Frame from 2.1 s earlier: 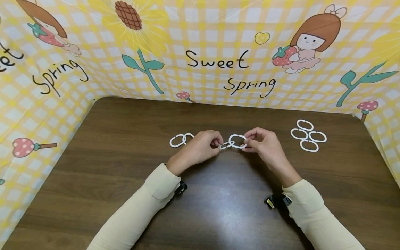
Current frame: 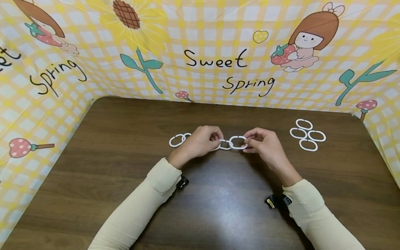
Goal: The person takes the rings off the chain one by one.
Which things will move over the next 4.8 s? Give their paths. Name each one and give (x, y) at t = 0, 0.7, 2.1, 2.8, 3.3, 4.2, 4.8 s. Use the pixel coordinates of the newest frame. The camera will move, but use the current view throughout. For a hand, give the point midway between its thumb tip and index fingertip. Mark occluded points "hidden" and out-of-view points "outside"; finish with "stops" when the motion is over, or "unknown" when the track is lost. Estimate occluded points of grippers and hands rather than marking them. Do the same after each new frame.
white plastic ring: (238, 142) (238, 144) (234, 150) (234, 150) (234, 150) (238, 149) (250, 147)
right hand: (237, 139) (236, 139) (229, 140) (229, 140) (229, 141) (233, 141) (247, 140)

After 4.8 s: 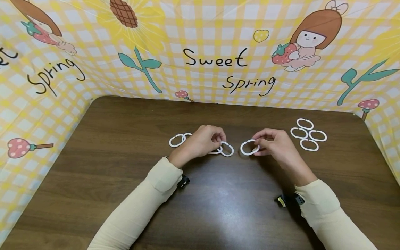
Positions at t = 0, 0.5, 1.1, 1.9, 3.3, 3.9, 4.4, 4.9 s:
white plastic ring: (250, 147) (270, 144) (303, 141) (327, 145) (328, 149) stops
right hand: (247, 140) (267, 138) (300, 136) (323, 140) (328, 142) (309, 132) (282, 132) (260, 136)

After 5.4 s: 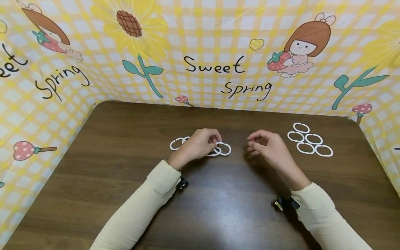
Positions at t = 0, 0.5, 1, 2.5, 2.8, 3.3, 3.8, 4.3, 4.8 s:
left hand: (211, 143) (210, 143) (209, 144) (202, 147) (202, 150) (204, 150) (203, 148) stops
right hand: (241, 142) (227, 145) (220, 147) (220, 142) stops

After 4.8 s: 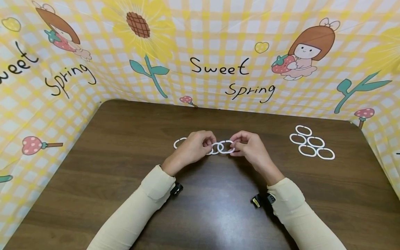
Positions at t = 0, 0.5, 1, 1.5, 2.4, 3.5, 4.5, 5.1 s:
white plastic ring: (226, 147) (226, 149) (226, 150) (225, 152) (226, 154) (228, 156) (254, 146) (284, 144)
right hand: (224, 143) (224, 143) (223, 144) (221, 145) (221, 147) (222, 149) (252, 140) (281, 140)

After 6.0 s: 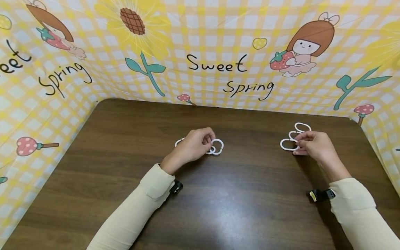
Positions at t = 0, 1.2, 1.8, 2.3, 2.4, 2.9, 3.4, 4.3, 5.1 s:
right hand: (287, 141) (288, 140) (277, 137) (258, 138) (255, 138) (237, 138) (224, 140) (216, 141) (214, 143)

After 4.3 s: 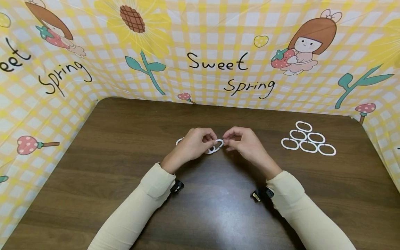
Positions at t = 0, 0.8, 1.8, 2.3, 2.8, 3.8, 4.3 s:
chain of white plastic rings: (183, 143) (183, 143) (204, 148) stops
left hand: (210, 143) (210, 142) (199, 141) (193, 146) (195, 148) (198, 146) (199, 144)

